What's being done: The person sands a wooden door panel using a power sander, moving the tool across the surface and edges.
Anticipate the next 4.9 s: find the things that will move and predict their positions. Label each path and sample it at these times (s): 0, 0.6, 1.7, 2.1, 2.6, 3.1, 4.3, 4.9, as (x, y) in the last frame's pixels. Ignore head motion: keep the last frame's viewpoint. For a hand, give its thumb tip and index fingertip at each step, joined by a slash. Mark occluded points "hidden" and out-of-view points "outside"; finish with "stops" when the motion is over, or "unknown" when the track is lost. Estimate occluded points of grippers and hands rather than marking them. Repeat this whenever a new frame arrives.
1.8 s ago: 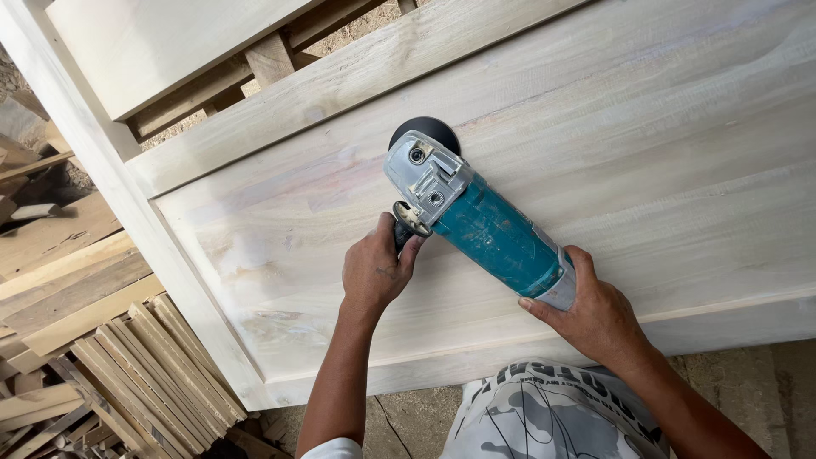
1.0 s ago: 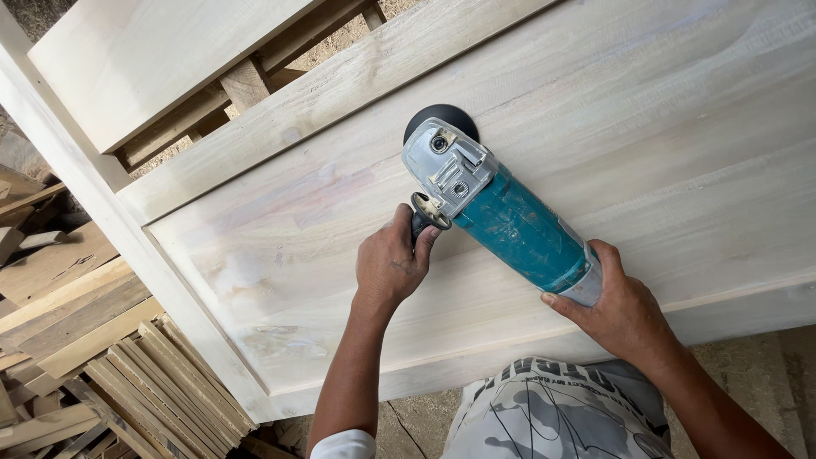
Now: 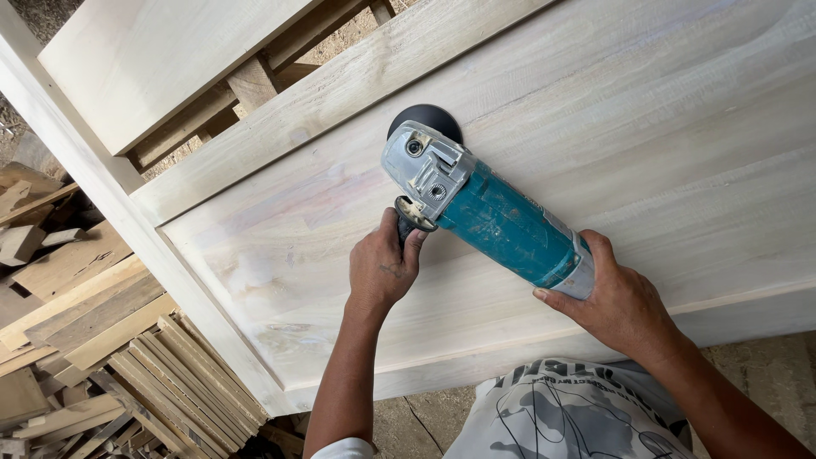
teal and silver power sander: (485, 212) (561, 196) (627, 155) (499, 210) (424, 240) (484, 222) outside (632, 168)
left hand: (425, 229)/(403, 231) (498, 207)/(468, 212) (563, 157)/(519, 165) (438, 219)/(409, 223) (369, 251)/(350, 249) (425, 235)/(398, 236) (771, 73)/(702, 76) (566, 163)/(522, 166)
right hand: (540, 297)/(584, 234) (607, 293)/(657, 236) (656, 263)/(697, 220) (539, 302)/(583, 249) (468, 320)/(510, 266) (531, 315)/(572, 258) outside (648, 273)/(694, 230)

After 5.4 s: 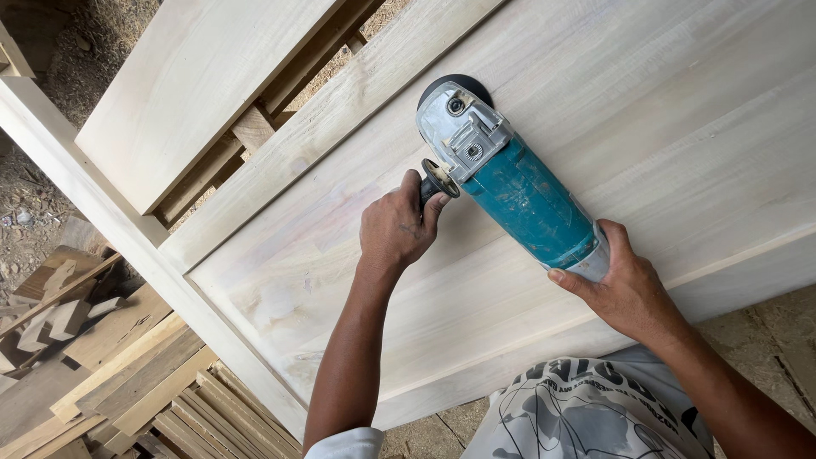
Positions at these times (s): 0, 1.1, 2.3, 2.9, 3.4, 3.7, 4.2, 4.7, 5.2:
teal and silver power sander: (511, 184) (406, 254) (800, 86) (607, 178) (435, 256) (382, 279) (371, 287) (373, 304) (399, 294)
left hand: (450, 194)/(421, 204) (355, 277)/(338, 279) (717, 68)/(655, 83) (531, 188)/(500, 196) (374, 281)/(358, 283) (331, 310)/(322, 313) (332, 322)/(324, 329) (343, 337)/(333, 344) (359, 333)/(349, 338)
right hand: (555, 276)/(596, 224) (463, 326)/(495, 264) (801, 195)/outside (650, 263)/(695, 222) (495, 319)/(528, 268) (449, 329)/(473, 275) (437, 333)/(451, 276) (442, 344)/(447, 285) (472, 335)/(483, 278)

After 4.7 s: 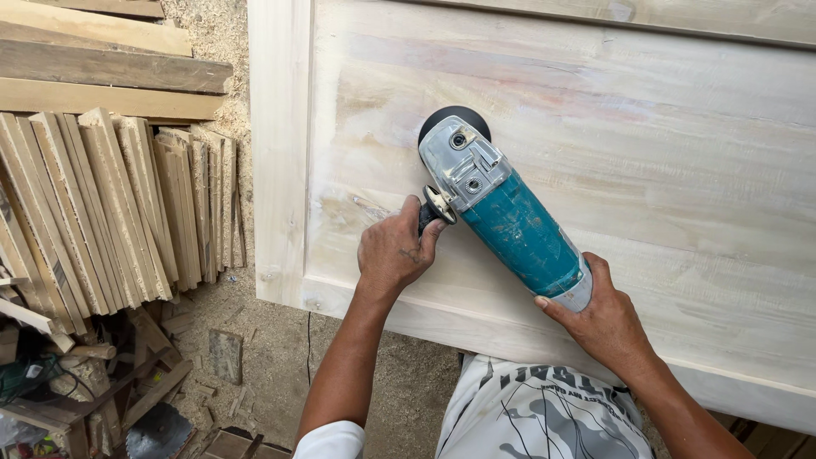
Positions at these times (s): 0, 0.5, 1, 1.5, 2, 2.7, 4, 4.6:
teal and silver power sander: (504, 214) (537, 227) (550, 219) (654, 226) (683, 233) (675, 237) (647, 309) (766, 359)
left hand: (443, 217)/(416, 214) (473, 230)/(446, 223) (487, 219)/(457, 216) (590, 203)/(559, 187) (626, 208)/(590, 192) (615, 211)/(581, 192) (609, 289)/(584, 272) (757, 326)/(727, 300)
right hand: (541, 303)/(580, 257) (560, 313)/(605, 275) (573, 307)/(619, 271) (632, 308)/(676, 299) (654, 312)/(688, 309) (660, 311)/(700, 301) (620, 395)/(664, 374) (707, 428)/(726, 418)

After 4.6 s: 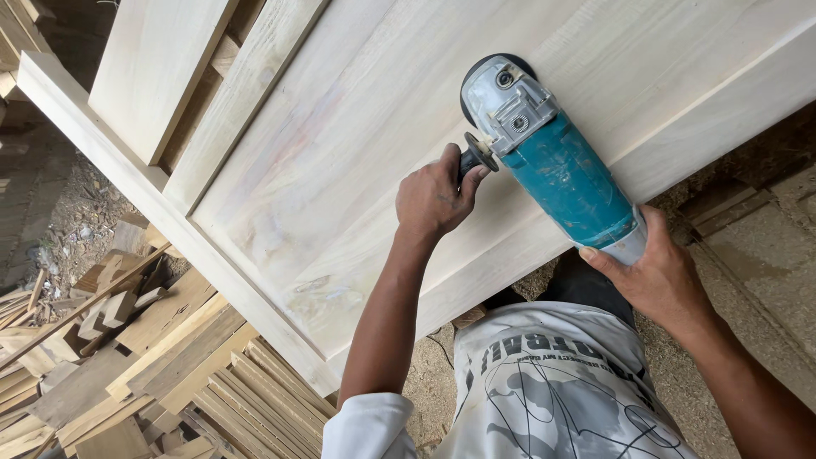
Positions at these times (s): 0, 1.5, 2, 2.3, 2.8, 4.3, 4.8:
teal and silver power sander: (551, 163) (616, 160) (723, 131) (733, 117) (709, 140) (602, 185) (670, 164)
left hand: (484, 169)/(454, 176) (562, 157)/(523, 159) (677, 110)/(632, 104) (687, 96)/(637, 92) (661, 120)/(613, 117) (557, 180)/(522, 180) (627, 151)/(584, 150)
right hand: (588, 254)/(633, 214) (640, 261)/(682, 217) (712, 243)/(756, 212) (725, 230)/(761, 199) (709, 250)/(743, 218) (634, 279)/(669, 237) (686, 265)/(725, 229)

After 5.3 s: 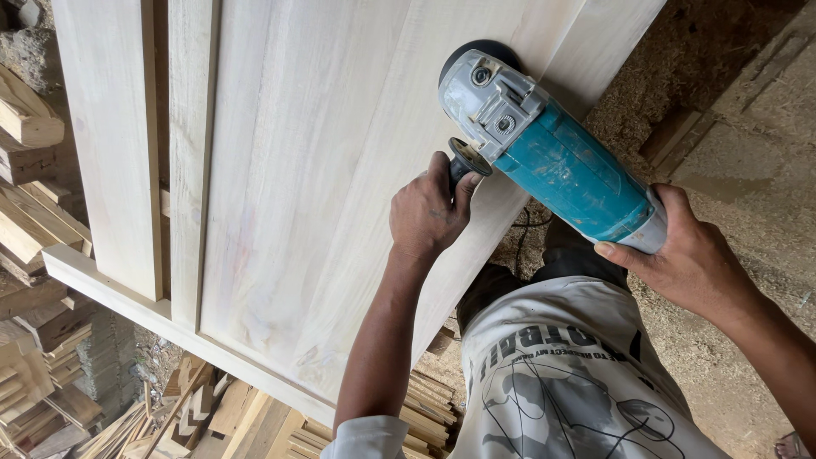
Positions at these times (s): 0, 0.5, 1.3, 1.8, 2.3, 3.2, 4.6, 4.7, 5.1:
teal and silver power sander: (551, 152) (493, 219) (520, 195) (523, 166) (447, 262) (413, 329) (432, 324) (442, 307) (407, 313)
left hand: (480, 171)/(447, 182) (435, 243)/(410, 250) (459, 218)/(431, 228) (458, 192)/(427, 200) (395, 288)/(376, 293) (364, 364)/(352, 367) (384, 354)/(372, 356) (387, 344)/(376, 345) (355, 353)/(350, 348)
right hand: (605, 250)/(652, 192) (554, 299)/(595, 234) (581, 277)/(628, 217) (586, 261)/(629, 198) (510, 332)/(542, 271) (484, 386)/(511, 322) (501, 384)/(527, 318) (518, 367)/(554, 311) (484, 368)/(513, 306)

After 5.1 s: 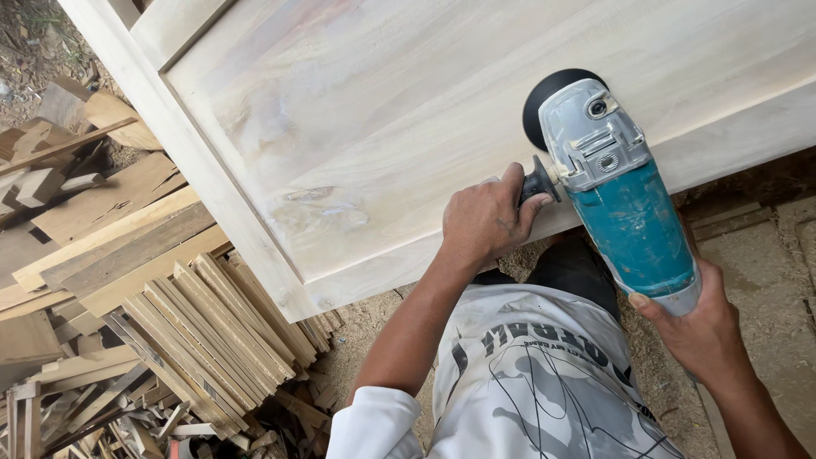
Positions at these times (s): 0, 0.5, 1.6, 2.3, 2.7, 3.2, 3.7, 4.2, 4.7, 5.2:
teal and silver power sander: (617, 198) (420, 209) (373, 203) (420, 173) (358, 171) (347, 167) (357, 154) (356, 145) (343, 151) (370, 142)
left hand: (550, 196)/(513, 191) (363, 226)/(341, 228) (324, 220)/(307, 224) (349, 181)/(337, 182) (302, 192)/(289, 193) (294, 193)/(283, 197) (295, 173)/(285, 177) (299, 166)/(285, 170) (288, 177)/(274, 181) (310, 165)/(298, 169)
right hand: (634, 299)/(690, 261) (462, 287)/(502, 238) (419, 275)/(457, 228) (460, 256)/(511, 219) (406, 245)/(444, 200) (401, 240)/(439, 189) (410, 227)/(450, 181) (409, 224)/(450, 175) (397, 228)/(436, 180) (421, 223)/(462, 174)

